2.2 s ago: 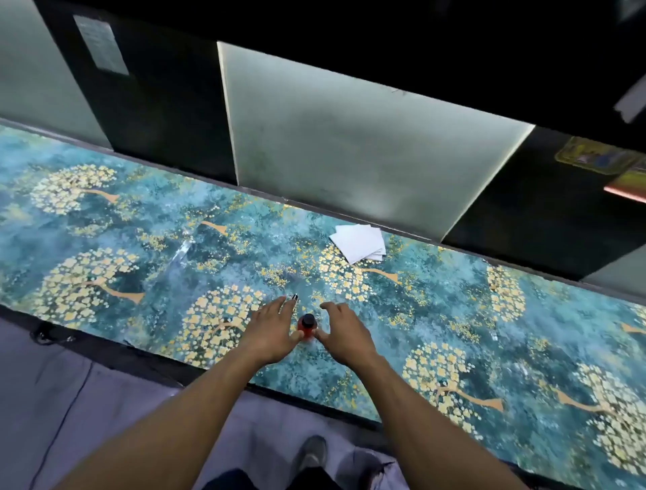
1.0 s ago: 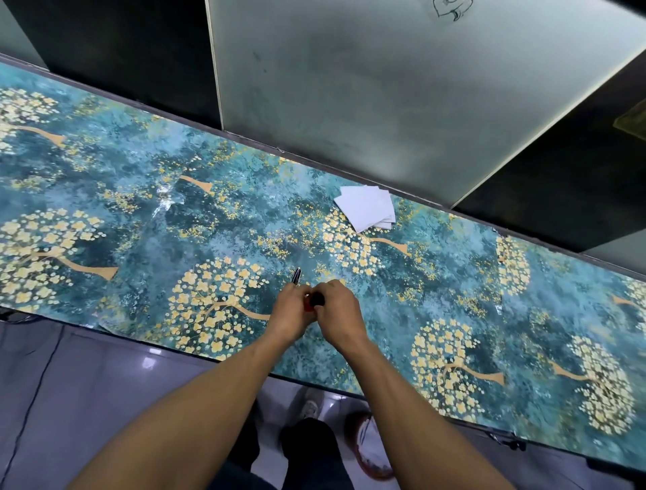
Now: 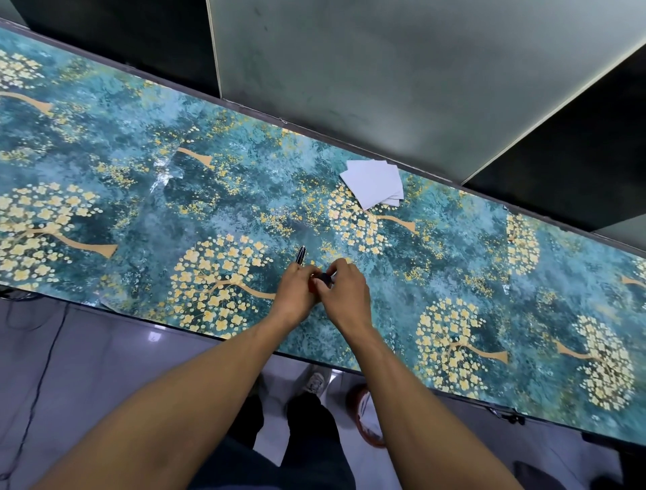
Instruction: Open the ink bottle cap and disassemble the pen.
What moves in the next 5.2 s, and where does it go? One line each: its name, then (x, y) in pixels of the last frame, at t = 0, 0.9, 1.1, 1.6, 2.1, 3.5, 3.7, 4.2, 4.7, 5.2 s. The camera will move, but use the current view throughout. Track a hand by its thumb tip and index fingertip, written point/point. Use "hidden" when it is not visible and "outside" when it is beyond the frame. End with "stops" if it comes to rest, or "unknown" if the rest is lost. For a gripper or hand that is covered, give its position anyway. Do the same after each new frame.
black ink bottle cap: (325, 278) (324, 278) (324, 279) (337, 269) (352, 294) stops
black pen cap with silver clip: (301, 255) (301, 255) (301, 255) (301, 255) (301, 255) (304, 241) (307, 229) (309, 223) (305, 219) (307, 238)
black pen barrel: hidden hidden hidden hidden hidden (294, 280) (294, 273) (293, 269) (288, 268) (272, 276)
left hand: (320, 291)/(320, 272) (325, 293)/(321, 273) (318, 291)/(319, 271) (327, 291)/(319, 273) (328, 294)/(319, 272) (300, 267)/(295, 273) (301, 257)/(298, 260) (304, 254)/(299, 257) (299, 254)/(293, 257) (282, 264)/(275, 269)
right hand: (315, 280)/(328, 274) (326, 289)/(318, 276) (315, 286)/(325, 269) (330, 279)/(331, 266) (350, 301)/(356, 286) (312, 230)/(319, 228) (306, 220)/(307, 225) (306, 216)/(310, 218) (302, 212)/(308, 208) (301, 237)/(311, 234)

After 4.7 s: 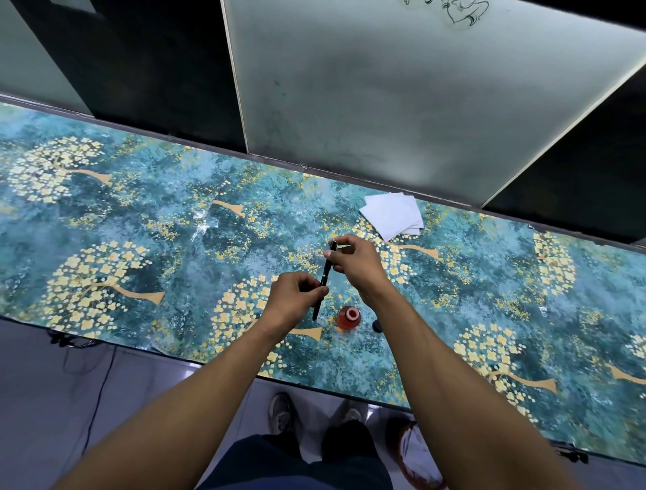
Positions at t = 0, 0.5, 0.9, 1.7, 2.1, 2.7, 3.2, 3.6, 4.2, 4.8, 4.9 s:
black pen cap with silver clip: (330, 257) (333, 273) (327, 287) stops
black pen barrel: (318, 304) (303, 313) (301, 314) (311, 307) (313, 310) (307, 310) (310, 309) (300, 312) (317, 281) (341, 281) (338, 285)
black pen nib section: hidden (310, 280) (307, 279) (318, 277) (322, 279) (314, 279) (317, 273) (324, 284) hidden hidden hidden
left hand: (327, 290)/(321, 294) (312, 300)/(305, 306) (310, 299)/(302, 305) (319, 293)/(314, 298) (322, 296)/(317, 301) (316, 295)/(310, 300) (317, 296)/(312, 300) (307, 299)/(302, 304) (315, 276)/(313, 280) (322, 280)/(324, 286) (323, 284)/(325, 288)
right hand: (327, 251)/(332, 246) (327, 272)/(337, 269) (322, 268)/(329, 272) (320, 271)/(320, 267) (322, 268)/(324, 263) (317, 270)/(317, 257) (317, 267)/(321, 262) (323, 281)/(326, 278) (317, 291)/(317, 279) (339, 285)/(339, 282) (339, 287)/(338, 285)

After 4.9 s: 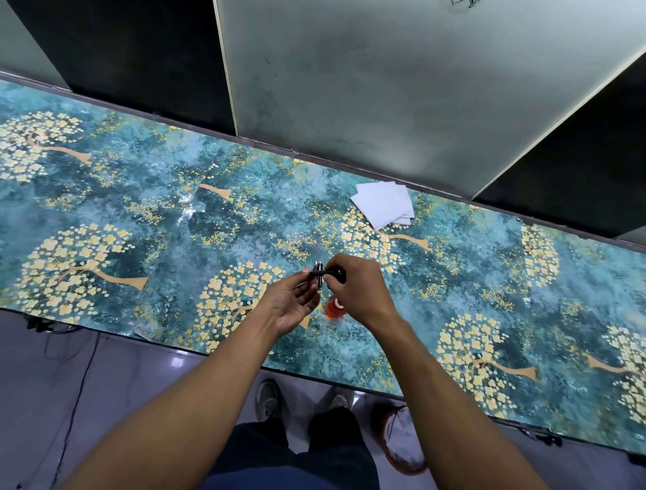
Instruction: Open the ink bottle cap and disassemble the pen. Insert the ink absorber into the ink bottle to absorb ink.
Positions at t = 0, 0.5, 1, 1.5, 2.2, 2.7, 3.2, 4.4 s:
black pen barrel: (327, 273) (318, 278) (314, 275) (294, 287) (300, 291) stops
red and clear ink absorber: (306, 278) (295, 267) (264, 267) (267, 296) (315, 290) (348, 314) (353, 306) (348, 309)
left hand: (311, 271)/(314, 276) (293, 263)/(296, 266) (255, 262)/(248, 261) (259, 284)/(255, 284) (309, 281)/(307, 281) (353, 317)/(356, 319) (360, 302)/(361, 309) (355, 300)/(352, 307)
right hand: (327, 275)/(327, 273) (324, 287)/(326, 284) (320, 280)/(324, 282) (316, 291)/(309, 298) (318, 297)/(322, 292) (357, 328)/(358, 323) (364, 307)/(364, 306) (358, 303)/(356, 301)

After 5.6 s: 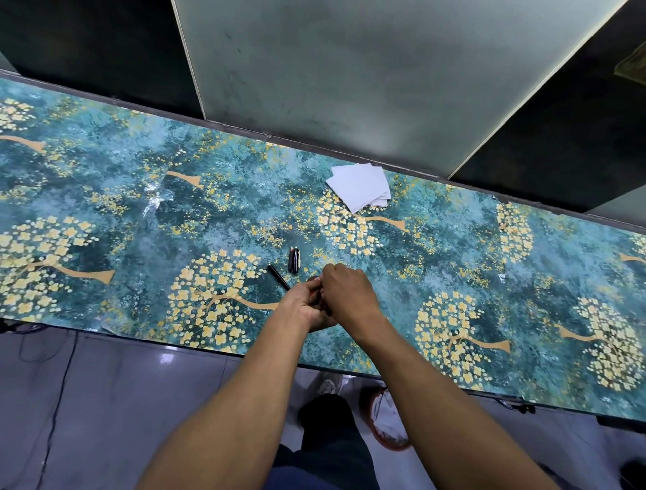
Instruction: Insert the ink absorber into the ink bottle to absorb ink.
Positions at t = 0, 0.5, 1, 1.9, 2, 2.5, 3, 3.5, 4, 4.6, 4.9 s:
right hand: (328, 281)/(328, 276) (326, 283)/(328, 276) (327, 278)/(334, 281) (328, 285)/(328, 280) (330, 286)/(329, 278) (325, 279)/(331, 278) (331, 278)/(333, 288) (329, 285)/(328, 278) stops

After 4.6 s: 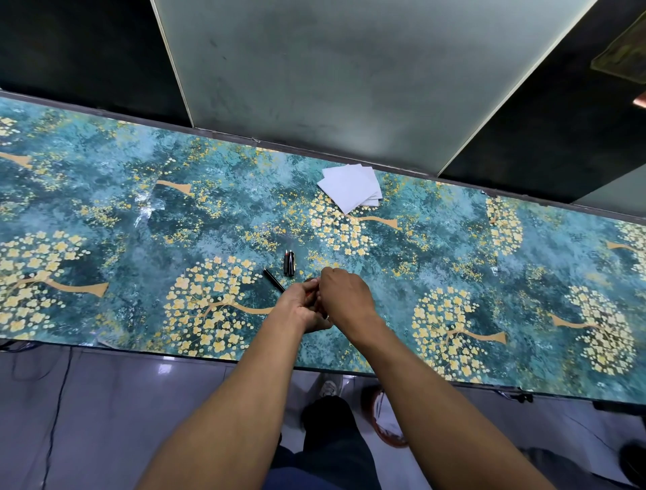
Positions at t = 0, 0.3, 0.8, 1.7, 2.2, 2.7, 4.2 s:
left hand: (325, 286)/(317, 291) (325, 286)/(316, 291) (326, 288)/(315, 293) (328, 287)/(318, 291) (324, 281)/(319, 286) (329, 285)/(326, 290) (330, 302)/(325, 302)
right hand: (327, 284)/(327, 280) (325, 286)/(324, 278) (326, 283)/(325, 275) (327, 286)/(325, 278) (323, 281)/(329, 281) (330, 284)/(331, 283) (328, 304)/(335, 310)

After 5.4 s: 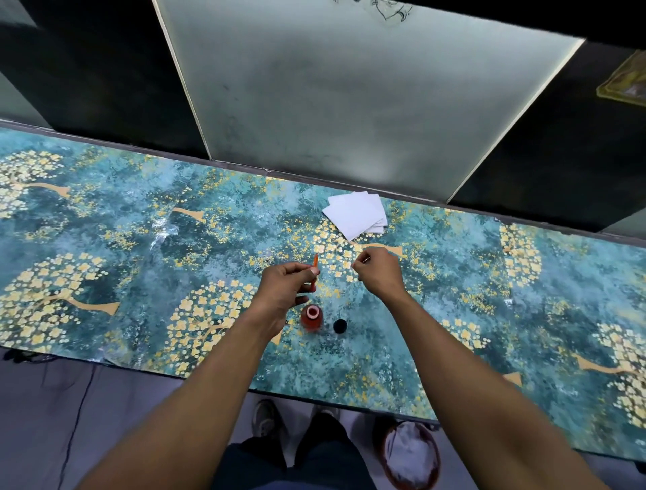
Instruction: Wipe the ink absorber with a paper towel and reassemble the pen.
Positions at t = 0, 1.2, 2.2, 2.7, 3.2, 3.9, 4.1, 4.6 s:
red and clear ink absorber: (315, 273) (337, 264) (296, 292) (297, 302) (313, 289) (297, 303) (295, 308) (282, 333)
white paper towel: (351, 216) (353, 210) (297, 269) (301, 282) (319, 276) (386, 265) (389, 269) (389, 269)
left hand: (318, 271)/(317, 273) (337, 263)/(340, 267) (297, 292)/(299, 295) (299, 305)/(302, 302) (314, 293)/(313, 289) (297, 307)/(297, 304) (296, 315)/(295, 312) (284, 332)/(286, 331)
right hand: (356, 263)/(357, 270) (364, 222)/(363, 226) (305, 281)/(299, 281) (314, 287)/(303, 289) (323, 277)/(322, 280) (372, 279)/(370, 275) (357, 285)/(355, 282) (307, 283)/(307, 282)

